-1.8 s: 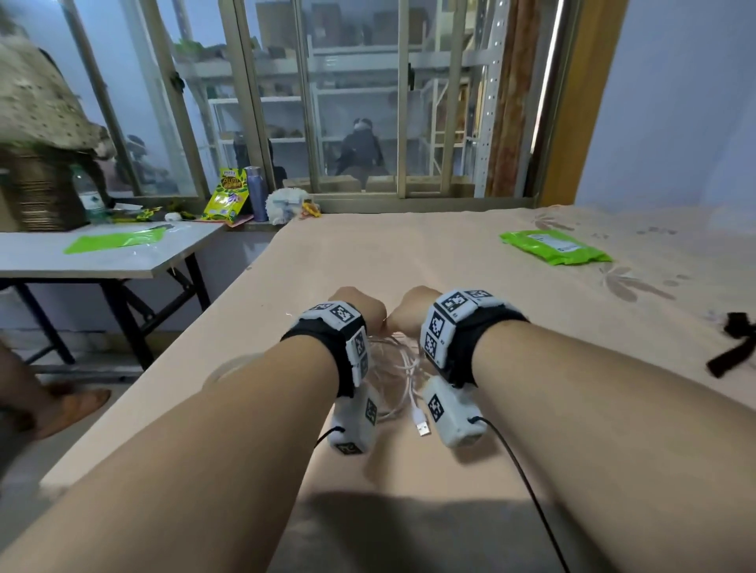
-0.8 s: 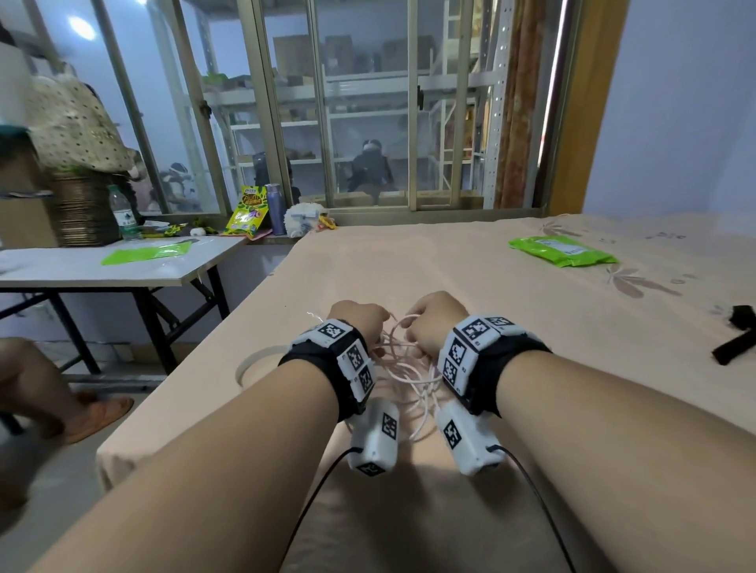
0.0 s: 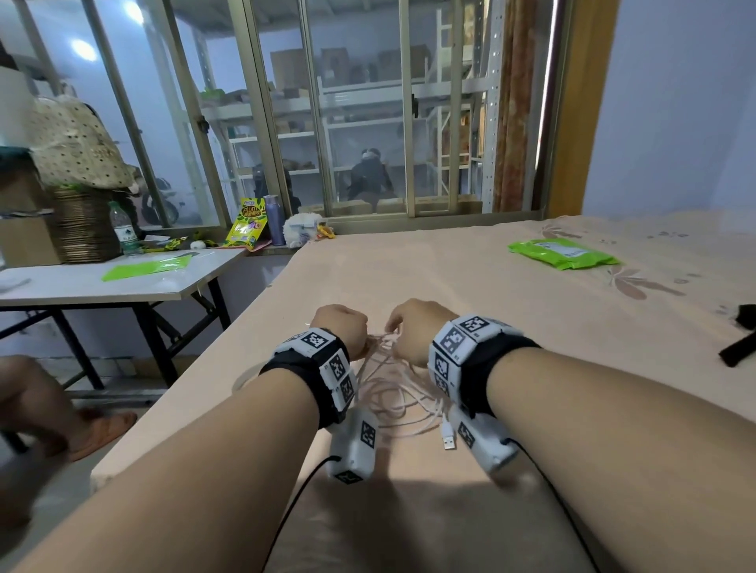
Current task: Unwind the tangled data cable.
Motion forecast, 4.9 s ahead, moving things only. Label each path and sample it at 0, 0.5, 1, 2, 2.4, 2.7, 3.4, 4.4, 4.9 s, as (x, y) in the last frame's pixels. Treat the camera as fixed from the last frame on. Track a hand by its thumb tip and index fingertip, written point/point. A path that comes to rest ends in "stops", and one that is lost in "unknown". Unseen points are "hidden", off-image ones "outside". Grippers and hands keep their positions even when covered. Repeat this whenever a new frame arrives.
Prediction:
white data cable: (395, 380) (405, 348) (406, 363) (409, 354) (401, 365) (413, 352) (448, 343) (428, 360) (436, 371)
left hand: (363, 329)/(369, 325) (388, 307)/(378, 338) (383, 308)/(365, 321) (380, 341)/(386, 331) (379, 340)/(381, 336) (371, 341)/(369, 339) (453, 350)/(449, 347) (412, 322)/(422, 318) (434, 347)/(425, 346)
right hand: (398, 344)/(391, 336) (410, 296)/(415, 303) (404, 348)/(406, 348) (423, 295)/(410, 264) (422, 367)/(409, 368) (430, 310)/(418, 313) (438, 297)/(438, 292) (435, 334)/(434, 328) (455, 331)/(436, 315)

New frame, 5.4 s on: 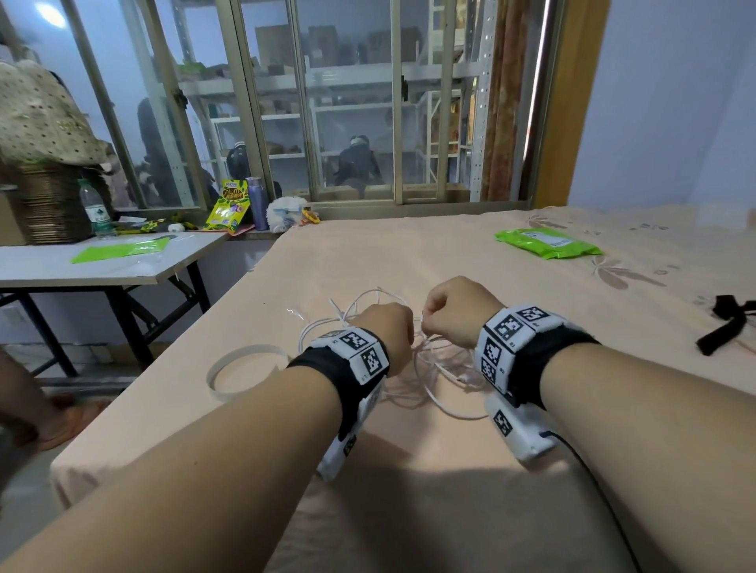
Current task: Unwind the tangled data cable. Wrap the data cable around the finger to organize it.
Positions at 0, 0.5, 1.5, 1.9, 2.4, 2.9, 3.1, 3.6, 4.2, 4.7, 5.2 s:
white data cable: (425, 354) (414, 354) (403, 328) (394, 313) (389, 318) (385, 315) (375, 314) (370, 323) (377, 324) (391, 324) (371, 339)
left hand: (398, 344)/(406, 338) (396, 330)/(408, 335) (375, 271)/(379, 288) (373, 241)/(382, 283) (367, 248)/(355, 264) (363, 214)/(359, 237) (363, 201)/(373, 226) (357, 170)/(385, 212) (341, 197)/(383, 272) (397, 180)/(425, 206) (351, 183)/(328, 150)
right hand: (430, 326)/(426, 329) (432, 365)/(435, 362) (378, 254)/(412, 289) (373, 195)/(396, 253) (371, 232)/(385, 265) (395, 242)/(397, 229) (369, 244)/(356, 259) (376, 211)/(354, 274) (375, 232)/(371, 248) (374, 239)/(376, 248) (346, 291)/(348, 318)

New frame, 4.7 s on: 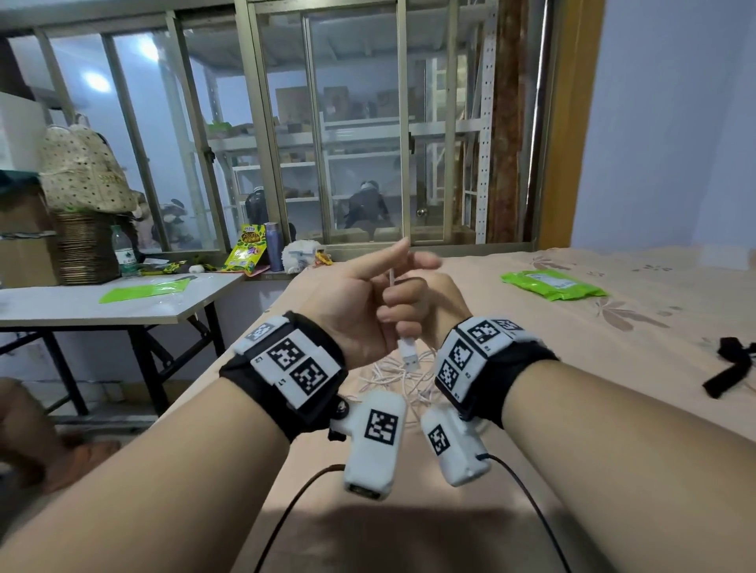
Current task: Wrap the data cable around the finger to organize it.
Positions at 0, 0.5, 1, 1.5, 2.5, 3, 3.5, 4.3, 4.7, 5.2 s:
white data cable: (404, 366) (385, 380) (385, 398) (394, 385) (395, 342) (373, 341) (371, 363) (386, 383) (396, 382) (398, 400)
left hand: (409, 241)/(433, 264) (367, 239)/(348, 210) (390, 250)/(397, 257) (390, 282)/(381, 348) (322, 209)/(345, 215) (367, 241)/(403, 240) (374, 244)/(381, 277) (378, 291)/(383, 330) (391, 298)/(381, 351) (376, 268)/(368, 307)
right hand: (388, 287)/(389, 295) (362, 334)/(364, 359) (357, 353)/(362, 369) (379, 327)/(396, 331) (403, 396)/(407, 338) (370, 331)/(358, 324) (360, 316)/(366, 280) (381, 348)/(378, 359) (381, 333)/(387, 334) (384, 333)/(383, 365)

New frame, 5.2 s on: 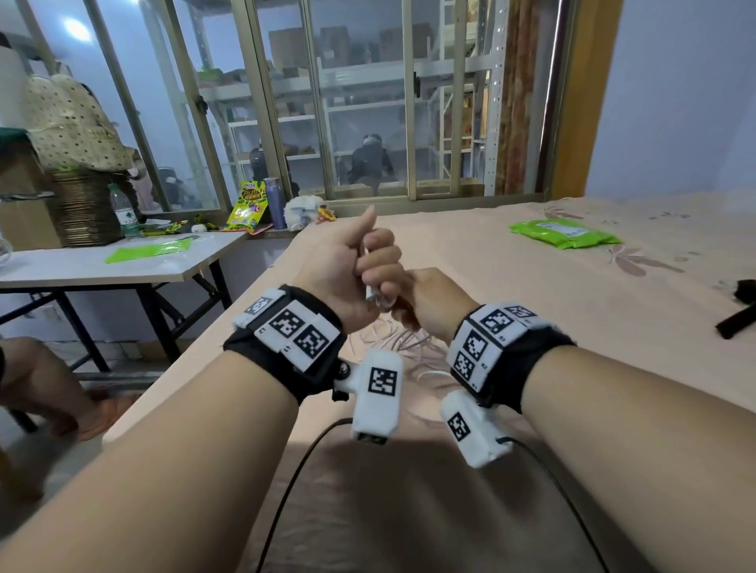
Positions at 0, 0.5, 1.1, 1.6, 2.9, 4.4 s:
white data cable: (404, 340) (403, 355) (413, 342) (419, 334) (408, 352) (422, 358)
left hand: (379, 204)/(371, 243) (360, 225)/(381, 229) (406, 251)/(395, 305) (408, 195)/(401, 244) (397, 259)/(392, 313) (369, 199)/(392, 214)
right hand: (388, 276)/(389, 308) (377, 318)/(391, 332) (392, 284)/(416, 287) (414, 239)/(410, 293) (392, 294)/(400, 303) (378, 306)/(391, 335)

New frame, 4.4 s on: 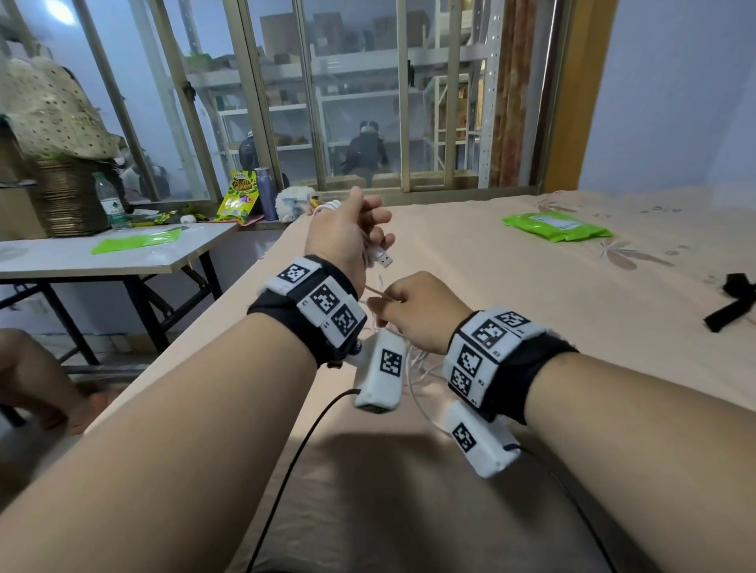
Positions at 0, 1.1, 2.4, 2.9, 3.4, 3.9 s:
white data cable: (411, 352) (394, 293) (402, 308) (407, 295) (407, 288) (413, 273)
left hand: (358, 189)/(381, 204) (392, 194)/(381, 235) (391, 189)/(398, 202) (407, 202)/(398, 247) (415, 187)/(398, 250) (413, 183)/(400, 225)
right hand: (367, 299)/(380, 328) (380, 220)/(388, 220) (375, 262)/(391, 273) (393, 241)/(401, 247) (389, 238)/(411, 236) (407, 202)/(414, 223)

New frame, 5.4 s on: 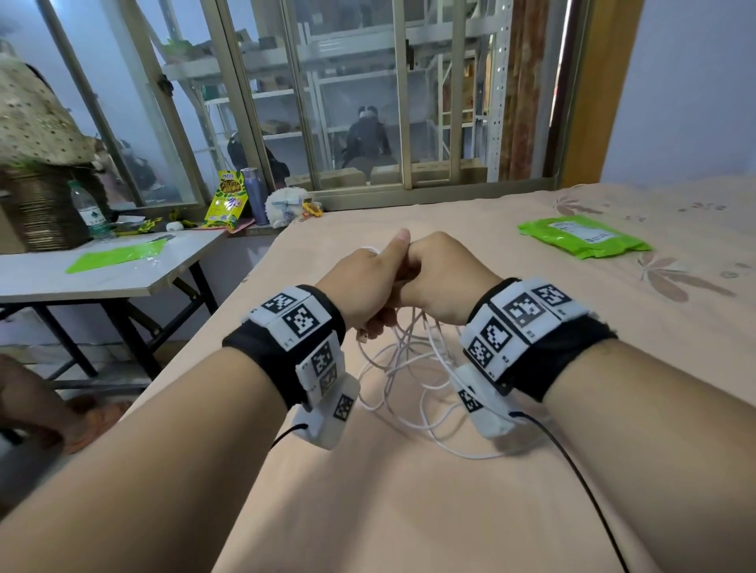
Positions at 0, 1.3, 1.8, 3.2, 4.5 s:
white data cable: (409, 352) (402, 343) (390, 330) (396, 322) (401, 316)
left hand: (408, 229)/(398, 303) (380, 189)/(418, 215) (369, 213)/(387, 212) (369, 296)/(364, 316) (380, 283)/(351, 313)
right hand: (383, 299)/(388, 295) (374, 309)/(376, 329) (387, 351)/(367, 331) (375, 344)/(375, 311) (429, 280)/(421, 276)

